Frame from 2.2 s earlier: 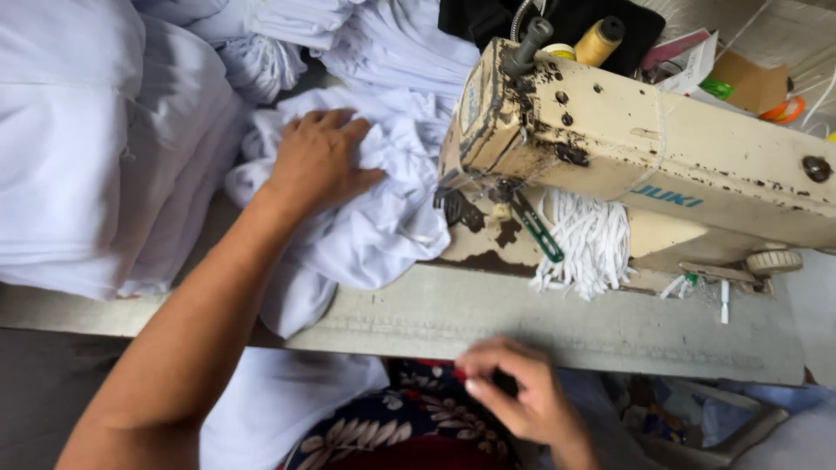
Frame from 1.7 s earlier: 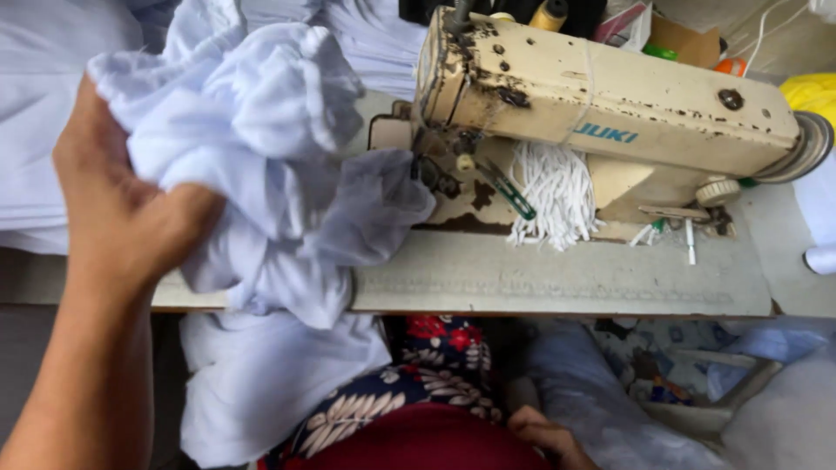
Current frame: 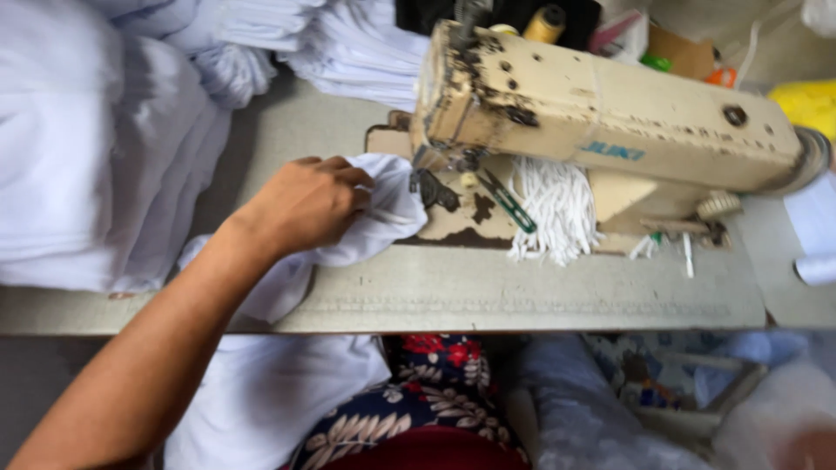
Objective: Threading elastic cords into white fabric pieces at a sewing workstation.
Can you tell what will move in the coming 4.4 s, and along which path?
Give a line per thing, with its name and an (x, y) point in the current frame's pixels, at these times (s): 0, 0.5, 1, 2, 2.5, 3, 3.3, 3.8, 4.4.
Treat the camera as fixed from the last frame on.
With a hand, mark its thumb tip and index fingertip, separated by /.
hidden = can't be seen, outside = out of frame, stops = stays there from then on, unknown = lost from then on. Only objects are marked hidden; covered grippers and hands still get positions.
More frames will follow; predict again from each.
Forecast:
white fabric sleeve piece: (346, 235) (324, 234) (291, 230) (311, 234) (313, 253) (304, 228) (292, 222) (300, 235) (292, 223)
left hand: (355, 206)/(361, 206) (360, 224)/(358, 210) (394, 268)/(382, 262) (400, 295)/(415, 289) (411, 342)/(380, 331) (385, 247)/(400, 232) (362, 211)/(374, 203) (399, 317)/(369, 321) (386, 232)/(405, 214)

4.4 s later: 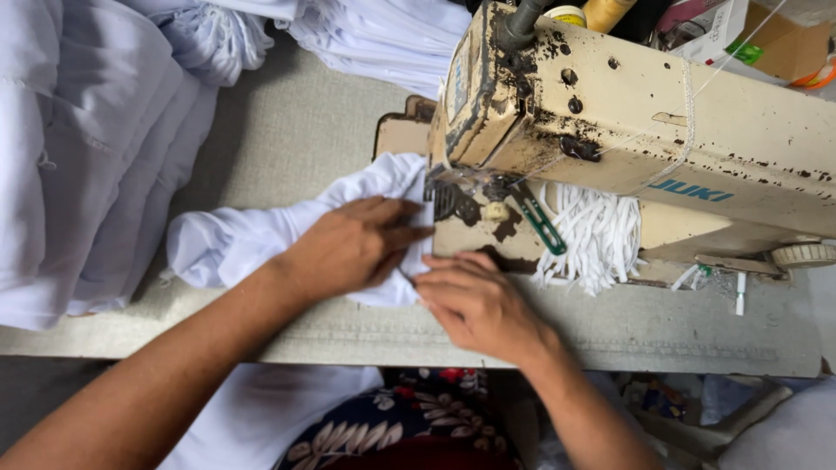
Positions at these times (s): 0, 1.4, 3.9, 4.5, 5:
white fabric sleeve piece: (300, 232) (298, 177) (314, 176) stops
white cigarette-like stick: (741, 294) (741, 294) hidden hidden outside
left hand: (409, 249)/(433, 229) (403, 201)/(410, 196) (357, 373)/(340, 363) (355, 367)/(344, 363) (352, 365)/(348, 366)
right hand: (423, 301)/(412, 295) (394, 257)/(387, 226) unknown

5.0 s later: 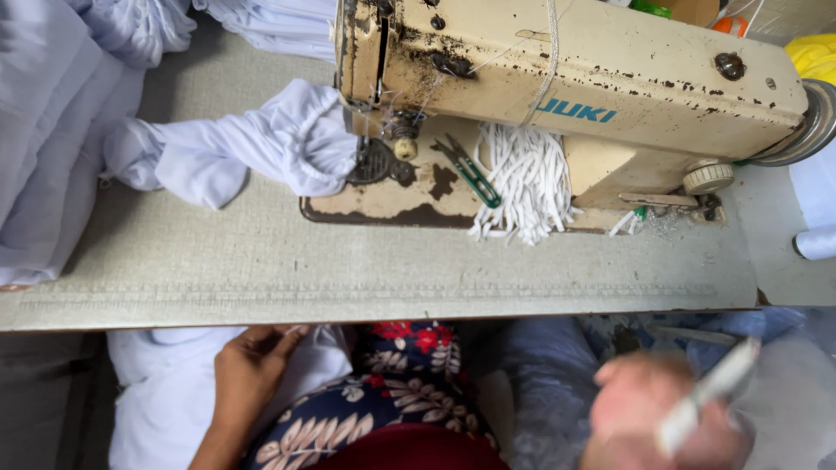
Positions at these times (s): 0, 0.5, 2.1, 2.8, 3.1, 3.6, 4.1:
white fabric sleeve piece: (196, 379) (193, 380) (223, 420) (232, 395) (236, 385) (236, 367) (360, 269)
white cigarette-like stick: (709, 396) (683, 232) (673, 230) stops
left hand: (302, 331)/(300, 334) (291, 330)/(288, 331) outside outside/(382, 401) (276, 433)/(307, 353) (337, 385)/(340, 304) (351, 179)/(355, 173)
right hand: (719, 412)/(664, 405) (678, 254)/(701, 244) (297, 414)/(268, 395) (292, 443)/(321, 373) (295, 417)/(296, 395) (359, 351)/(349, 331) (390, 182)/(405, 185)

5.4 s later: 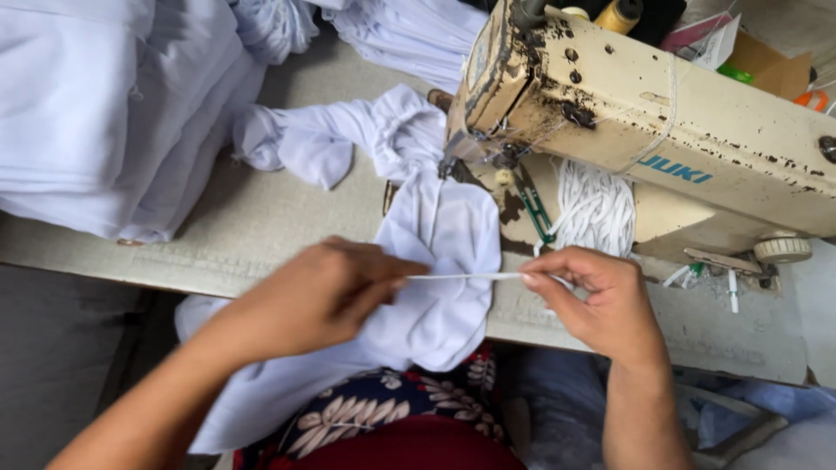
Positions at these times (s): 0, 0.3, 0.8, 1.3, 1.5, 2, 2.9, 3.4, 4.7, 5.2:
white fabric sleeve piece: (434, 268) (434, 268) (434, 268) (434, 268) (434, 268) (429, 278) (430, 270) (427, 274) (388, 263) (386, 266)
white elastic cord: (468, 275) (396, 266) (406, 271) (417, 279) (425, 276) (436, 216) (435, 220) (441, 218) (442, 197) (438, 202)
left hand: (402, 287)/(433, 275) (271, 261)/(272, 248) (285, 202)/(300, 201) (422, 273)/(433, 236) (421, 267)/(432, 235) (437, 179)/(437, 181) (417, 184)/(433, 180) (425, 172)/(433, 174) (435, 191)/(444, 185) (437, 197)/(458, 188)
right hand: (522, 284)/(520, 273) (531, 291)/(527, 280) (557, 256)/(554, 252) (419, 286)/(428, 264) (417, 273)/(423, 259) (454, 189)/(452, 184) (469, 190)/(445, 183) (471, 188)/(453, 173) (535, 193)/(535, 185) (475, 192)/(490, 197)

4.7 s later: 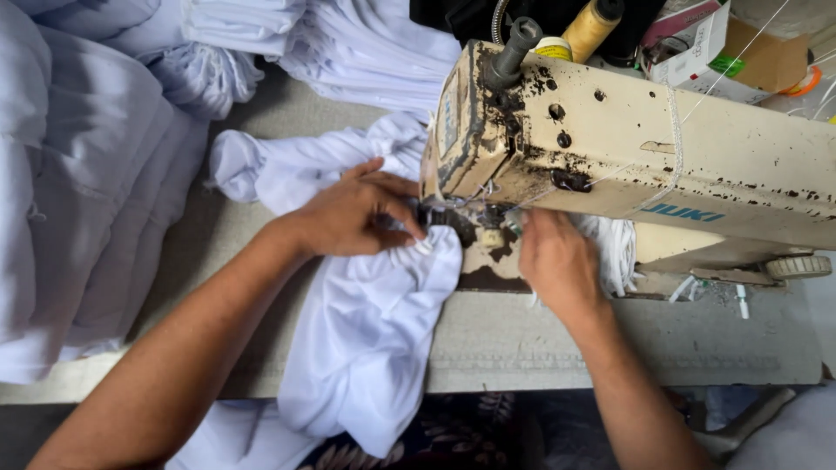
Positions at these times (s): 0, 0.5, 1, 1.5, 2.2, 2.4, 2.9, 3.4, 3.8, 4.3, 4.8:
white fabric sleeve piece: (372, 326) (369, 328) (381, 350) (348, 304) (328, 322) (312, 311) (293, 303) (322, 290) (290, 285) (323, 308) (300, 286)
white elastic cord: (422, 248) (418, 252) (410, 264) (401, 279) hidden hidden hidden hidden hidden hidden hidden
left hand: (413, 248)/(423, 238) (417, 252)/(438, 238) (404, 327)/(401, 308) (286, 325)/(330, 281) (405, 438)/(442, 392) (431, 378)/(397, 369) (404, 293)/(421, 270) (371, 255)/(371, 240) (442, 335)/(437, 311) (412, 424)/(440, 387) (405, 312)/(426, 290)
right hand: (523, 224)/(522, 215) (458, 232)/(475, 234) (453, 326)/(473, 266) (393, 403)/(403, 399) (440, 388)/(433, 350) (434, 394)/(420, 384) (428, 362)/(415, 361) (424, 271)/(413, 263) (405, 389)/(416, 388) (443, 378)/(429, 347) (424, 354)/(413, 350)

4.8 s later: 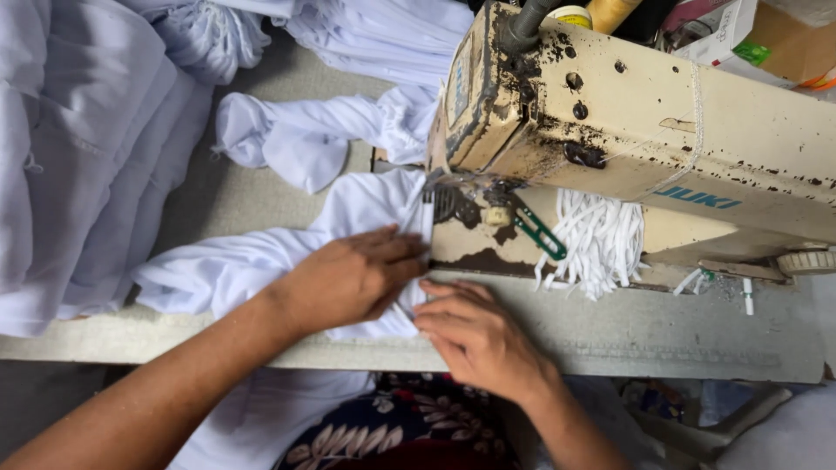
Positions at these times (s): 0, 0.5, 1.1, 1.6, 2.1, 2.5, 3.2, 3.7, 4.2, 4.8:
white fabric sleeve piece: (300, 255) (334, 242) (310, 259) (316, 260) (302, 243) (312, 241) (311, 259) (309, 240) (322, 253) (285, 182)
left hand: (406, 286)/(428, 265) (385, 250)/(380, 228) (427, 333)/(412, 334) (428, 322)/(411, 319) (407, 251)/(423, 238) (367, 336)/(361, 321) (410, 278)/(436, 255) (392, 321)/(377, 311) (409, 309)/(434, 283) (398, 196)/(406, 187)
right hand: (423, 328)/(412, 324) (424, 258)/(408, 241) (452, 343)/(443, 345) (423, 367)/(417, 357) (428, 298)/(416, 296) (441, 283)/(429, 252) (425, 349)/(415, 343) (432, 281)/(418, 275) (426, 364)/(415, 356) (395, 269)/(382, 229)

